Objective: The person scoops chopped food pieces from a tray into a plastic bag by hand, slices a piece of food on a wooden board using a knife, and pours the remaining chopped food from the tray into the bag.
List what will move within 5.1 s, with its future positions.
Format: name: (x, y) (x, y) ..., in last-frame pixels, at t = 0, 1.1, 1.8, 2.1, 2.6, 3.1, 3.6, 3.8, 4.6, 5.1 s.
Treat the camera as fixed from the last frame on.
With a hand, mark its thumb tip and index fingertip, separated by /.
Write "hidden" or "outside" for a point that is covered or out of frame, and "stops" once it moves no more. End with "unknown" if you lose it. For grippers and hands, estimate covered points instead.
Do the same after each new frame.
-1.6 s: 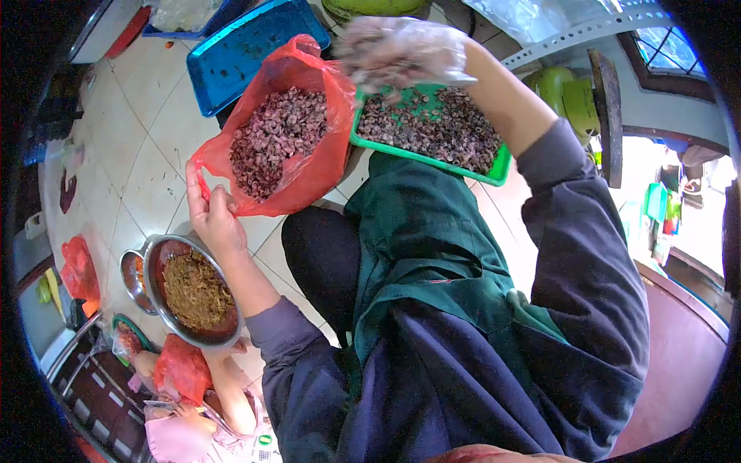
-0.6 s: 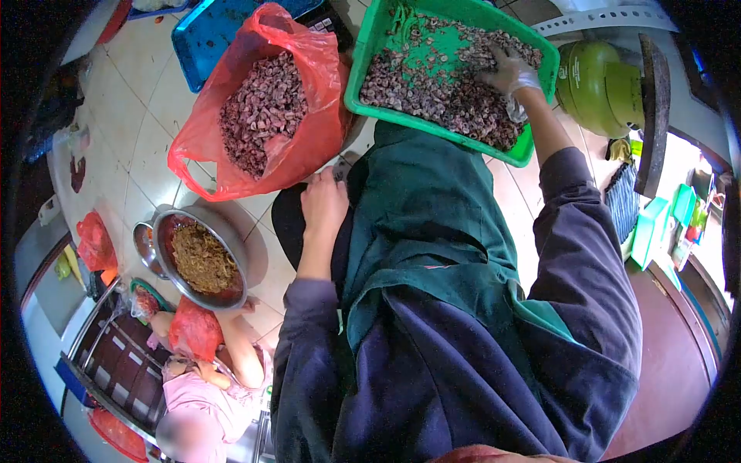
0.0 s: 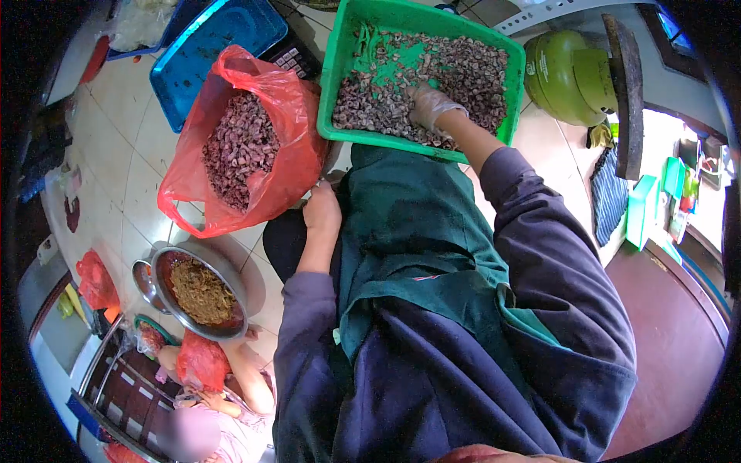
dark wooden cutting board: (628, 97) (628, 97) (628, 97) (628, 97) (628, 97) (628, 97) (628, 97) (628, 97) (626, 101) (629, 118)
small pinkish elongated piece of food: hidden hidden hidden (431, 61) (437, 69) (437, 56) (405, 104) (393, 118) (387, 108) (370, 132)
left hand: (329, 196)/(324, 190) (307, 260)/(290, 243) (307, 248)/(294, 233) (309, 249)/(294, 234) (308, 252)/(294, 240) (304, 252)/(295, 241) (384, 190)/(353, 147) (392, 182)/(384, 158) (388, 147)/(370, 129) (371, 175)/(355, 156)
right hand: (411, 120)/(406, 96) (201, 200)/(190, 182) (417, 60)/(429, 60) (424, 68)/(431, 63) (444, 80)/(438, 71) (444, 71)/(443, 58) (419, 162)/(405, 132) (415, 181)/(400, 151) (639, 189)/(624, 172) (639, 200)/(635, 188)

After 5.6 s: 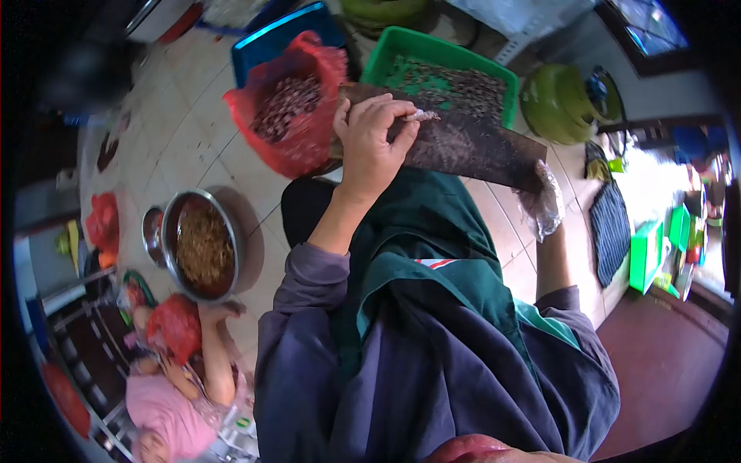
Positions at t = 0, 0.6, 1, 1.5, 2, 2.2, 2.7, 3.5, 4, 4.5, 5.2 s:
dark wooden cutting board: (446, 139) (325, 208) (276, 292) (300, 300) stops
kitchen knife with pale yellow handle: (280, 380) (280, 380) (280, 380) (280, 380) (280, 380) (280, 380) (286, 372) (302, 378) (306, 325) (279, 289) (253, 261)
small pinkish elongated piece of food: (419, 116) (301, 215) (272, 306) (300, 312) (303, 314) (303, 314) (303, 314) (303, 314) (303, 314) (303, 314) (296, 313)
left hand: (413, 123)/(410, 111) (233, 289)/(229, 273) (266, 350)/(267, 338) (306, 344)/(305, 336) (323, 363)/(324, 365) (325, 368)/(321, 371) (314, 361)/(317, 365) (333, 386)/(335, 384) (318, 364)/(319, 360) (308, 329)/(302, 330) (313, 300)/(300, 303)
right hand: (538, 163)/(528, 153) (423, 137)/(402, 130) (285, 183)/(282, 176) (371, 150)/(355, 143) (360, 151)/(345, 137) (352, 161)/(339, 148) (376, 155)/(367, 136) (284, 292)/(272, 280) (308, 304)/(299, 306) (299, 269)/(298, 264) (274, 233)/(273, 230)

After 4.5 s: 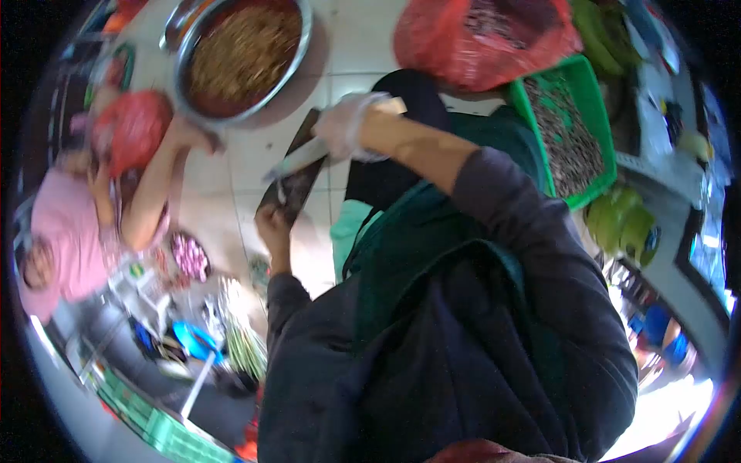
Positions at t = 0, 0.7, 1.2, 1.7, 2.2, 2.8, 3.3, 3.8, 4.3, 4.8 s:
kitchen knife with pale yellow handle: (317, 148) (313, 97) (291, 138) (287, 157) stops
small pinkish elongated piece of food: (281, 192) (274, 186) stops
left hand: (277, 211)/(269, 207) (304, 185)/(290, 178) (276, 177)/(265, 182) (276, 181)/(271, 186) (277, 183)/(272, 185) (278, 187)/(272, 190) (276, 185)/(271, 187) (277, 191)/(273, 193) (276, 205)/(271, 209) (278, 188)/(272, 190)
right hand: (342, 145)/(341, 139) (345, 91)/(343, 87) (317, 136)/(298, 133) (314, 152)/(287, 157) (317, 159)/(289, 160) stops

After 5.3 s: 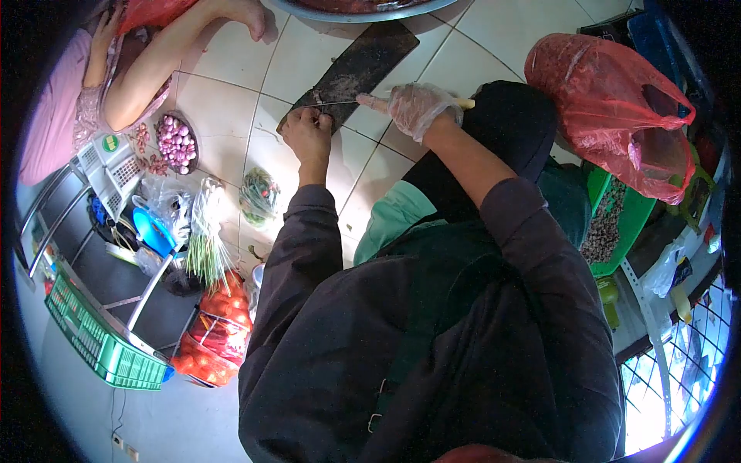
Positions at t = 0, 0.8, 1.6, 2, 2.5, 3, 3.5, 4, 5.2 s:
kitchen knife with pale yellow handle: (367, 102) (345, 128) (355, 134) (350, 127) (348, 121) (348, 120) (348, 122) stops
small pinkish elongated piece of food: (317, 102) (304, 141) (304, 141) (305, 132) (305, 124) stops
left hand: (323, 116)/(316, 114) (262, 232)/(263, 231) (257, 229)/(251, 228) (314, 134)/(302, 135) (312, 126)/(305, 130) (312, 128)/(304, 129) (313, 129)/(306, 131) (310, 130)/(304, 135) (315, 134)/(306, 135)
right hand: (398, 110)/(362, 93) (407, 116)/(360, 115) (409, 121)/(363, 116) (398, 122)/(356, 112) (392, 124)/(354, 110) (391, 122)/(350, 108) (389, 126)/(354, 108) (387, 123)/(346, 112) (385, 125)/(350, 113)

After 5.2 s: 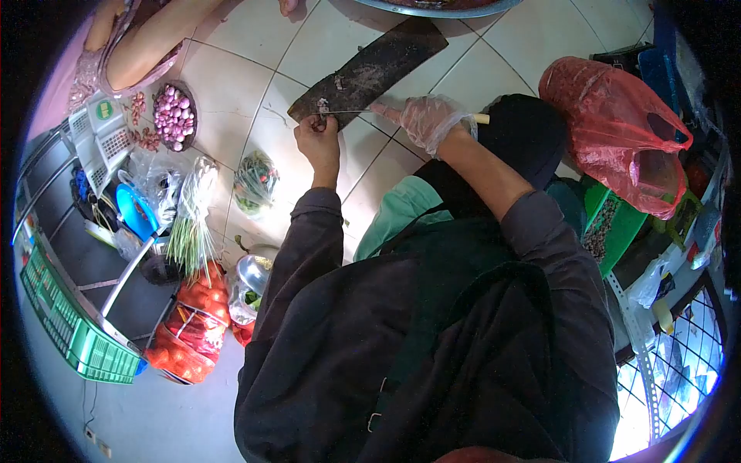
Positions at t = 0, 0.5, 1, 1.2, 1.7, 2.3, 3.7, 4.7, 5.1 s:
dark wooden cutting board: (368, 74) (368, 74) (368, 74) (368, 74) (368, 74) (368, 74) (380, 75) (627, 219) (650, 291)
kitchen knife with pale yellow handle: (379, 112) (376, 113) (374, 114) (373, 113) (396, 105) (314, 130) (252, 135) (252, 135) hidden
small pinkish elongated piece of food: (322, 108) (322, 107) (322, 106) (322, 105) (321, 104) (321, 104) (328, 111) (576, 193) hidden
left hand: (330, 120)/(320, 120) (328, 119)/(319, 120) (329, 115)/(320, 118) (329, 116)/(320, 119) (323, 121)/(310, 116) (311, 148)/(323, 138) (353, 137)/(320, 94) (556, 238)/(641, 226) (634, 276)/(664, 306)
right hand: (408, 118)/(374, 102) (407, 121)/(377, 101) (405, 120)/(375, 104) (405, 120)/(374, 104) (438, 113)/(404, 91) (393, 141)/(367, 115) (584, 205)/(599, 187) (624, 284)/(642, 290) (643, 303)/(654, 309)

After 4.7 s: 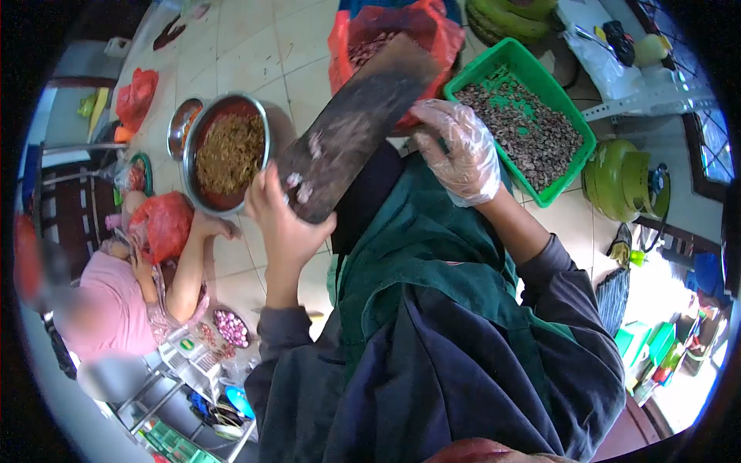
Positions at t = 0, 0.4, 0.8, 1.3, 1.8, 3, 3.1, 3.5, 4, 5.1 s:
red plastic bag of chopped food: (388, 46) (388, 46) (388, 46) (388, 46) (388, 46) (388, 46) (388, 46) (388, 46) (380, 59) (367, 57)
dark wooden cutting board: (353, 127) (549, 67) (570, 93) (628, 187) (655, 192) stops
left hand: (325, 212)/(273, 162) (483, 99)/(520, 47) (515, 106)/(551, 56) (588, 187)/(627, 132) (444, 124)/(447, 88) (400, 139)/(397, 143) (401, 139)/(399, 143) (405, 97)/(400, 97) (338, 28)/(315, 19) (298, 45)/(306, 35)
right hand: (421, 137)/(421, 111) (511, 89)/(521, 69) (586, 140)/(600, 145) (647, 215)/(641, 211) (670, 229)/(664, 224) (502, 150)/(512, 128) (506, 149)/(514, 130) (518, 142)/(520, 133) (556, 114)/(547, 112) (366, 77)/(363, 64)

